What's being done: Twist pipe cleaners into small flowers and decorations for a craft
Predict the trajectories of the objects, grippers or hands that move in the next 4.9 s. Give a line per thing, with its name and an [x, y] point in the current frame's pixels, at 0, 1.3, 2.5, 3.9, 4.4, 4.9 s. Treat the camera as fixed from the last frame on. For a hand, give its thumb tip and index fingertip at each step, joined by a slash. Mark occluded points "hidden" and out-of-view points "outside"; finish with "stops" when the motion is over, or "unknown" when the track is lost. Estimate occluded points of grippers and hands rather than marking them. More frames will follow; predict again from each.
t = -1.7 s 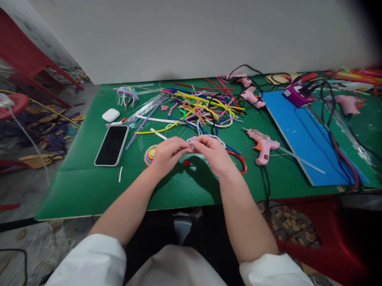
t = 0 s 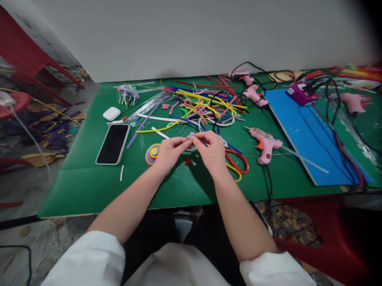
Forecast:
right hand: [193, 137]/[191, 138] [194, 136]/[192, 138] [192, 136]/[191, 136] [189, 142]/[190, 147] [190, 144]/[190, 149] [191, 141]/[189, 144]

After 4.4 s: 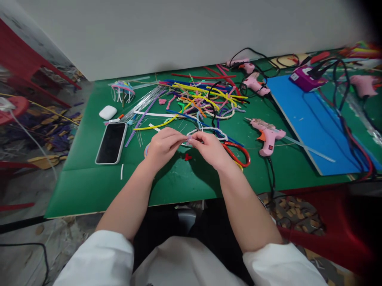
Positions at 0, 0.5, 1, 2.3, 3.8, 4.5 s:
left hand: [186, 141]/[191, 139] [187, 136]/[188, 129] [188, 138]/[187, 137] [186, 134]/[185, 134] [185, 134]/[181, 132] [189, 138]/[179, 126]
right hand: [188, 140]/[189, 145] [188, 136]/[187, 139] [192, 135]/[190, 137] [191, 134]/[188, 135] [192, 131]/[190, 130] [189, 134]/[189, 131]

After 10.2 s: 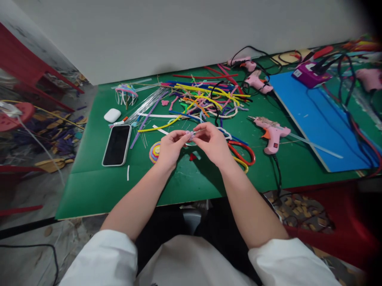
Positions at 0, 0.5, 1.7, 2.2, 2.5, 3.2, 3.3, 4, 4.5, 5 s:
small lilac and light blue pipe cleaner flower: [191, 136] [191, 136] [190, 134] [186, 131] [185, 130] [182, 128] [187, 131] [191, 138] [190, 141] [193, 144]
scissors with red and yellow handles: [231, 148] [231, 148] [231, 148] [224, 147] [225, 148] [248, 152] [237, 154] [231, 153] [227, 154] [227, 155]
left hand: [191, 134]/[189, 134] [192, 135]/[189, 135] [186, 128]/[192, 131] [188, 134]/[186, 126] [186, 132]/[184, 128] [181, 130]/[184, 126] [185, 134]/[188, 129] [192, 140]/[193, 135] [193, 142]/[194, 137] [195, 146]/[196, 140]
right hand: [192, 139]/[193, 132] [190, 137]/[191, 138] [198, 133]/[194, 134] [228, 144]/[229, 139] [231, 158]/[234, 152] [238, 173]/[252, 145] [231, 175]/[244, 147] [226, 170]/[239, 149] [227, 170]/[239, 150] [227, 167]/[239, 148]

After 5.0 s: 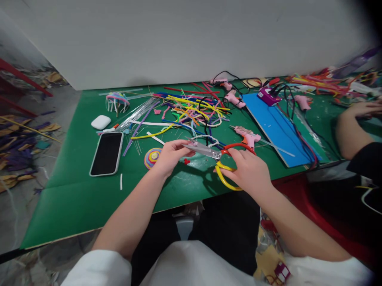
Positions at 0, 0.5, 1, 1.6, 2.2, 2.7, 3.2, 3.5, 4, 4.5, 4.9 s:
small lilac and light blue pipe cleaner flower: [190, 149] [196, 151] [199, 154] [199, 155] [199, 155] [199, 155] [200, 150] [199, 146] [195, 144] stops
scissors with red and yellow handles: [219, 156] [220, 159] [223, 163] [223, 163] [221, 165] [222, 165] [227, 144] [234, 140] stops
left hand: [193, 150]/[193, 145] [198, 151]/[198, 148] [202, 155]/[202, 152] [201, 156]/[201, 151] [202, 156]/[202, 152] [203, 156]/[201, 154] [203, 151]/[201, 150] [200, 148]/[198, 149] [197, 146]/[195, 147] stops
right hand: [219, 168]/[227, 151] [221, 167]/[229, 157] [222, 173]/[230, 159] [219, 176]/[230, 160] [220, 175]/[229, 166] [219, 174]/[228, 168] [230, 149]/[235, 143] [210, 144]/[205, 144] [197, 144]/[194, 144] stops

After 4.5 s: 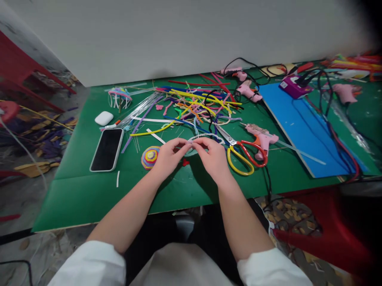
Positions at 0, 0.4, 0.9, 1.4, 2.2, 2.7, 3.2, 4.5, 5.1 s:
left hand: [192, 146]/[191, 145] [193, 147]/[191, 146] [191, 145]/[190, 146] [193, 149]/[193, 150] [194, 147]/[193, 148] [186, 152]/[195, 145] [193, 147]/[192, 143] [192, 145]/[190, 147] [194, 149]/[193, 141]

